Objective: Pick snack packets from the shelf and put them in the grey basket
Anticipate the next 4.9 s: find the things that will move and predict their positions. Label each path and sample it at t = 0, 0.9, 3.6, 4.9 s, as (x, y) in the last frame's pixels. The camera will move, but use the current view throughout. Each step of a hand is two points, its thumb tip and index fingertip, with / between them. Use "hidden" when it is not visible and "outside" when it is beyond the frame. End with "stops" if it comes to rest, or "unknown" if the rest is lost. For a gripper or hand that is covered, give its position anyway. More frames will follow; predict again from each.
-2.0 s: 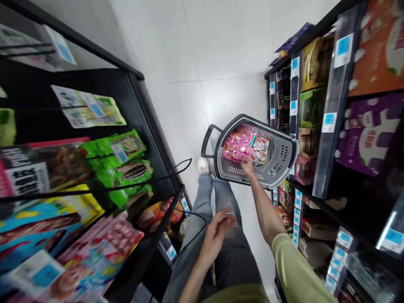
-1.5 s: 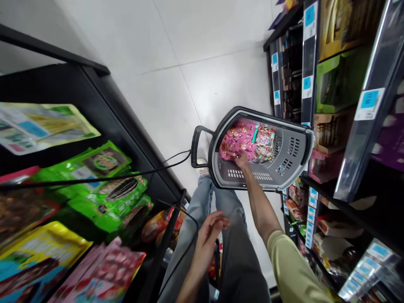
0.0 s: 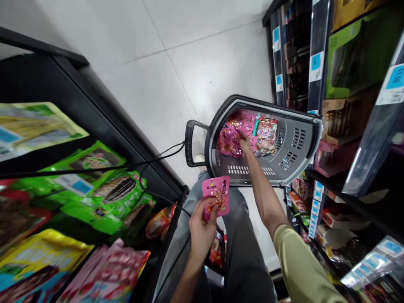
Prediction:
bunch of pink snack packets: (216, 196) (226, 202) hidden outside
right hand: (238, 136)/(238, 130) (244, 192)/(240, 185) unknown

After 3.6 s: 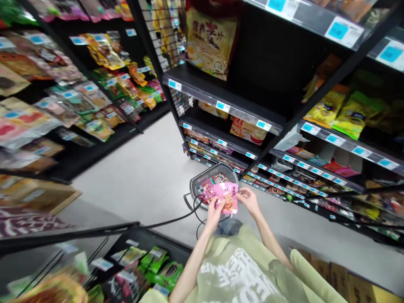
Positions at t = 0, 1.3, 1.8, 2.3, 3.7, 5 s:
bunch of pink snack packets: (226, 198) (294, 221) (319, 227) (351, 227) (373, 200) (376, 211)
pink and white display box: (344, 164) (344, 164) (344, 164) (344, 164) (344, 164) (346, 172)
left hand: (224, 199)/(223, 202) (297, 226)/(285, 218) (323, 232)/(311, 222) unknown
right hand: (235, 195)/(238, 192) (340, 251)/(341, 250) (356, 266)/(350, 260) (370, 245)/(362, 240) (385, 204)/(375, 198) (379, 213)/(373, 210)

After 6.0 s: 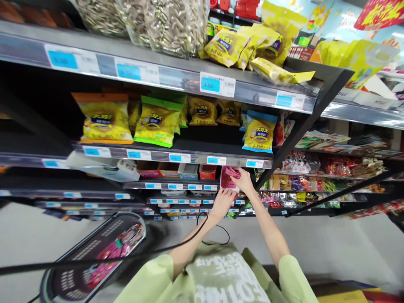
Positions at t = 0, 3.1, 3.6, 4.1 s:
pink and white display box: (229, 183) (226, 172) (226, 172) hidden
left hand: (232, 196)/(236, 196) (195, 237)/(200, 228) (90, 293)/(101, 283) outside

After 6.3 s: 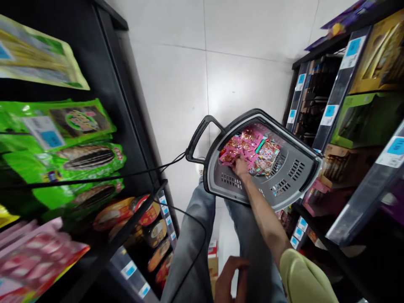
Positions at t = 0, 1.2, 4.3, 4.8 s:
bunch of pink snack packets: (234, 157) (230, 257) hidden hidden
left hand: (244, 269)/(250, 267) (235, 257)/(226, 252) unknown
right hand: (230, 166)/(230, 164) (233, 161)/(235, 156) (265, 195)/(267, 194) unknown

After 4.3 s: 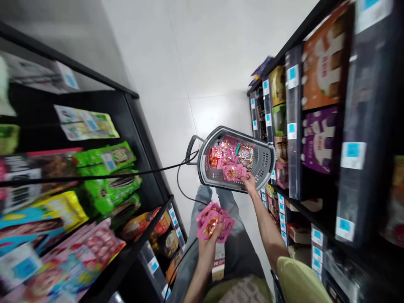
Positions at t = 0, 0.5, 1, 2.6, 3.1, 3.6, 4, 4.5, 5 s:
bunch of pink snack packets: (235, 173) outside hidden outside outside outside outside outside outside
right hand: (239, 173)/(242, 174) outside unknown

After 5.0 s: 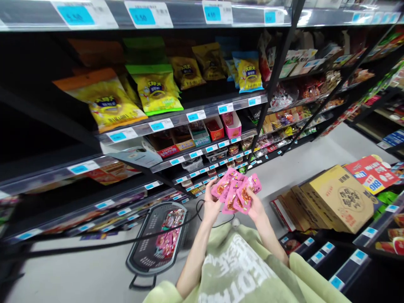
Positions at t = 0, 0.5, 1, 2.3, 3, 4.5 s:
bunch of pink snack packets: (224, 187) (230, 189) (231, 190) (220, 186) (229, 196) (234, 193)
left hand: (227, 194)/(216, 183) (223, 193)/(225, 192) unknown
right hand: (244, 189)/(242, 187) (247, 193)/(247, 189) (242, 201)/(244, 194) (238, 199)/(241, 192) (243, 191)/(243, 184) unknown

